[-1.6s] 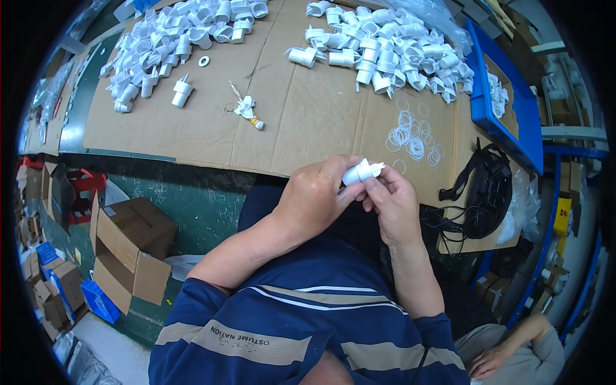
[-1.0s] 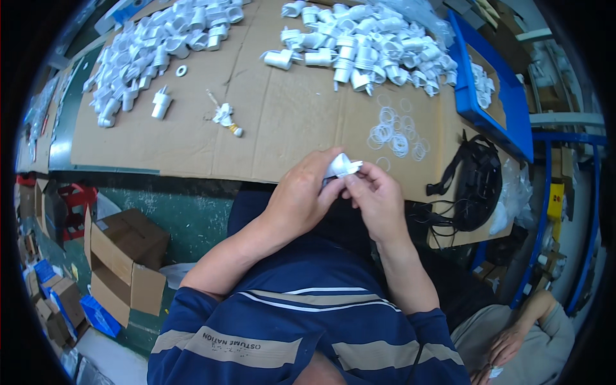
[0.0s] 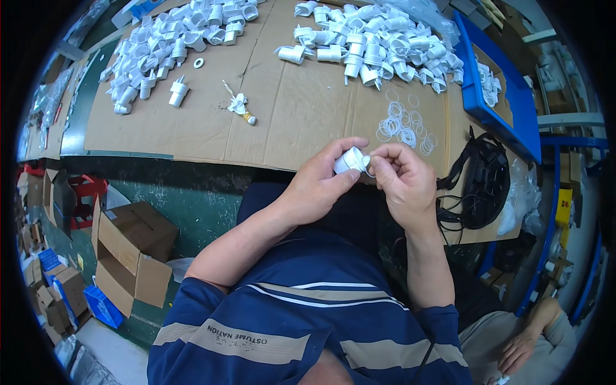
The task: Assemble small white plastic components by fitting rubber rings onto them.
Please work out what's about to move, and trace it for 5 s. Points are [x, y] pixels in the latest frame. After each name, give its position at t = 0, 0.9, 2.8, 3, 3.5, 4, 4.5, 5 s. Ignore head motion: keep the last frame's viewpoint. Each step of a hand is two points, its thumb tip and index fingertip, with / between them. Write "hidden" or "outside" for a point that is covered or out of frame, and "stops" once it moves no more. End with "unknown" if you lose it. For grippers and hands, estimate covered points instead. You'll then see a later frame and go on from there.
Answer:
white plastic component: [350, 162] [346, 160] [357, 205] [360, 209] [357, 183] [363, 177] [360, 169] [360, 171]
thin rubber ring: [371, 168] [365, 167] [364, 197] [371, 201] [371, 198] [373, 180] [366, 176] [365, 174]
left hand: [355, 173]/[359, 145] [350, 168]/[355, 142] [365, 218]/[379, 160] [365, 220]/[379, 164] [358, 196]/[365, 171] [355, 173]/[368, 167] [351, 163]/[369, 163] [348, 171]/[359, 168]
right hand: [375, 164]/[372, 161] [379, 169]/[380, 160] [373, 182]/[372, 180] [372, 184]/[371, 182] [376, 194]/[373, 185] [376, 175]/[372, 168] [371, 177]/[375, 168] [370, 179]/[373, 177]

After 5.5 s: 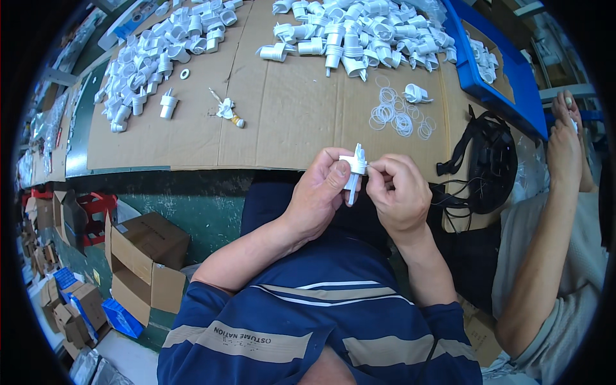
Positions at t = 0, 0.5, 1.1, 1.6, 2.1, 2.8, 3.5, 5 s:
white plastic component: [355, 167] [349, 161] [345, 162] [344, 168] [348, 166] [348, 160] [342, 144] hidden
thin rubber ring: [363, 167] [354, 166] [346, 165] [346, 169] [353, 165] [352, 158] [345, 140] hidden
left hand: [341, 159]/[354, 156] [335, 150]/[364, 152] [340, 154]/[366, 155] [334, 151]/[359, 165] [339, 149]/[356, 148] [341, 149]/[354, 150] [331, 131]/[346, 133] [333, 115]/[349, 108]
right hand: [372, 171]/[376, 168] [369, 171]/[372, 165] [361, 175]/[362, 164] [362, 178]/[360, 168] [360, 181]/[362, 178] [358, 171]/[354, 164] [357, 147]/[349, 140] [463, 85]/[465, 80]

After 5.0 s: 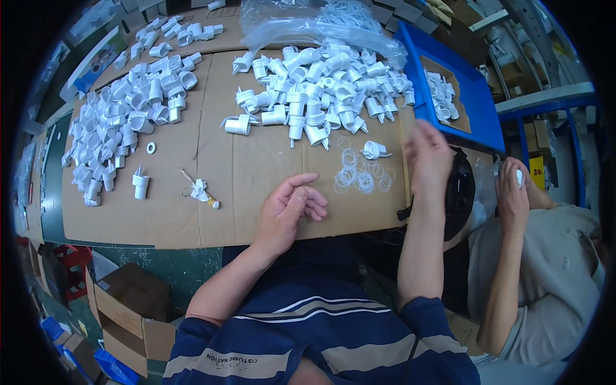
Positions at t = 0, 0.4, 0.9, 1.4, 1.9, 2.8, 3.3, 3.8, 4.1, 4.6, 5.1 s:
white plastic component: [374, 150] [374, 152] [339, 207] [301, 214] [307, 205] [320, 208] [319, 212] [319, 223] [325, 231] [325, 244] [325, 249]
thin rubber ring: hidden hidden hidden hidden hidden [337, 202] [326, 205] [326, 210] [331, 219] [330, 222] [337, 232]
left hand: [304, 188]/[317, 176] [313, 194]/[320, 180] [325, 194]/[331, 180] [285, 196]/[300, 179] [303, 203]/[310, 179] [312, 202]/[320, 180] [323, 217]/[323, 188] [318, 221]/[319, 188] [320, 227]/[326, 191] [321, 238]/[331, 226] [321, 246]/[330, 230]
right hand: [424, 133]/[425, 124] [372, 162]/[377, 139] [334, 213]/[341, 185] [348, 187]/[346, 184] [349, 184]/[350, 178] [350, 201]/[343, 197] [331, 210]/[327, 206] [334, 208]/[333, 202] [333, 206]/[334, 200] [338, 215]/[336, 211] [344, 231]/[339, 225]

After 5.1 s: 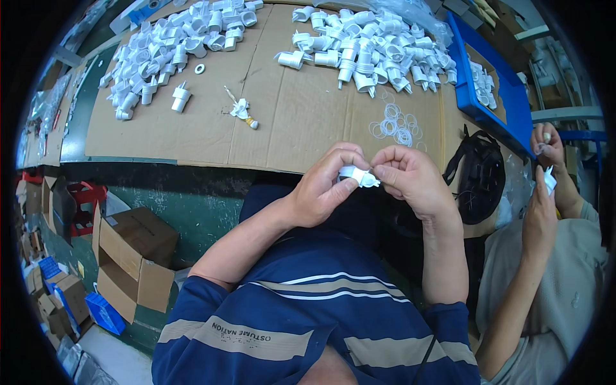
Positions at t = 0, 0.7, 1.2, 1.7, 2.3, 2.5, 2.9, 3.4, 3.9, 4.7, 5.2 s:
white plastic component: [360, 177] [353, 159] [353, 157] [354, 162] [351, 160] [349, 160] [345, 158] [346, 156] [336, 160] [335, 138] [344, 140]
thin rubber ring: [372, 174] [369, 166] [365, 166] [361, 171] [354, 165] [352, 165] [349, 163] [346, 165] [342, 162] [334, 144] [342, 142]
thin rubber ring: hidden hidden hidden hidden hidden hidden hidden hidden hidden [380, 135] [397, 126]
left hand: [353, 185]/[365, 169] [346, 163]/[354, 150] [343, 157]/[357, 147] [344, 154]/[360, 152] [340, 148]/[357, 151] [338, 149]/[356, 151] [336, 150]/[357, 152] [344, 152]/[361, 148] [338, 155]/[350, 144] [316, 129]/[336, 122] [340, 140]/[344, 124]
right hand: [378, 173]/[374, 167] [380, 172]/[377, 154] [368, 173]/[368, 159] [366, 168]/[364, 158] [366, 157]/[363, 154] [365, 158]/[361, 155] [363, 160]/[361, 152] [352, 172]/[360, 159] [344, 177]/[355, 164] [379, 145]/[380, 137] [398, 131]/[396, 130]

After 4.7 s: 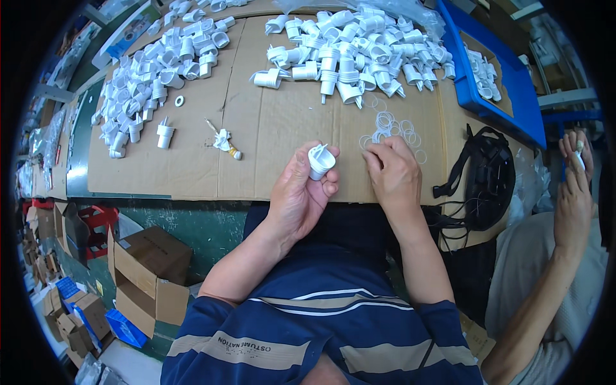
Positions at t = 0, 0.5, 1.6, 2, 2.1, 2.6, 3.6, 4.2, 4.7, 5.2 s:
white plastic component: [321, 161] [331, 160] [338, 176] [340, 179] [338, 177] [337, 184] [333, 187] [333, 180] [336, 182] [324, 212]
thin rubber ring: [373, 146] [390, 136] [353, 179] [355, 182] [351, 184] [347, 182] [348, 203] [336, 188] [344, 189] [334, 212]
left hand: [298, 154]/[321, 142] [325, 162]/[331, 142] [341, 189]/[342, 164] [339, 190]/[344, 168] [337, 189]/[341, 167] [338, 197]/[345, 174] [328, 194]/[341, 174] [329, 182]/[340, 167] [325, 181]/[340, 168] [315, 216]/[329, 196]
right hand: [374, 157]/[374, 149] [392, 142]/[389, 141] [363, 172]/[365, 168] [359, 178]/[357, 177] [357, 186]/[354, 183] [358, 174]/[359, 171] [354, 209]/[350, 188] [348, 194]/[347, 177] [353, 188]/[351, 180] [344, 211]/[343, 203]

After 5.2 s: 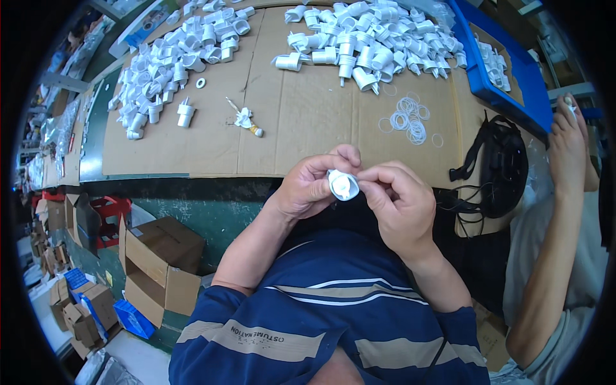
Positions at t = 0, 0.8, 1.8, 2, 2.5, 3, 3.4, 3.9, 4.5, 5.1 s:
white plastic component: [343, 185] [344, 156] [419, 94] [500, 69] hidden hidden hidden hidden hidden hidden
white plastic component: [365, 80] [365, 80] [365, 80] [365, 80] [362, 76] [356, 147] [327, 120] [347, 135] [348, 140] [346, 144]
thin rubber ring: [352, 185] [344, 164] [418, 96] hidden hidden hidden hidden hidden hidden hidden
thin rubber ring: hidden hidden hidden hidden hidden [382, 124] [383, 121] [368, 143] [364, 141] [368, 146]
left hand: [333, 189]/[347, 168] [333, 162]/[356, 146] [338, 132]/[345, 118] [333, 131]/[343, 120] [331, 135]/[340, 123] [355, 157]/[358, 131] [328, 128]/[334, 113] [349, 145]/[355, 126] [351, 148]/[359, 129] [360, 155]/[359, 132]
right hand: [362, 184]/[361, 176] [359, 181]/[357, 162] [422, 103]/[420, 92] [498, 73]/[492, 69] [379, 94]/[375, 79] [377, 153]/[374, 144] [392, 127]/[391, 123] [375, 134]/[372, 134] [371, 135]/[369, 135] [374, 145]/[373, 139]

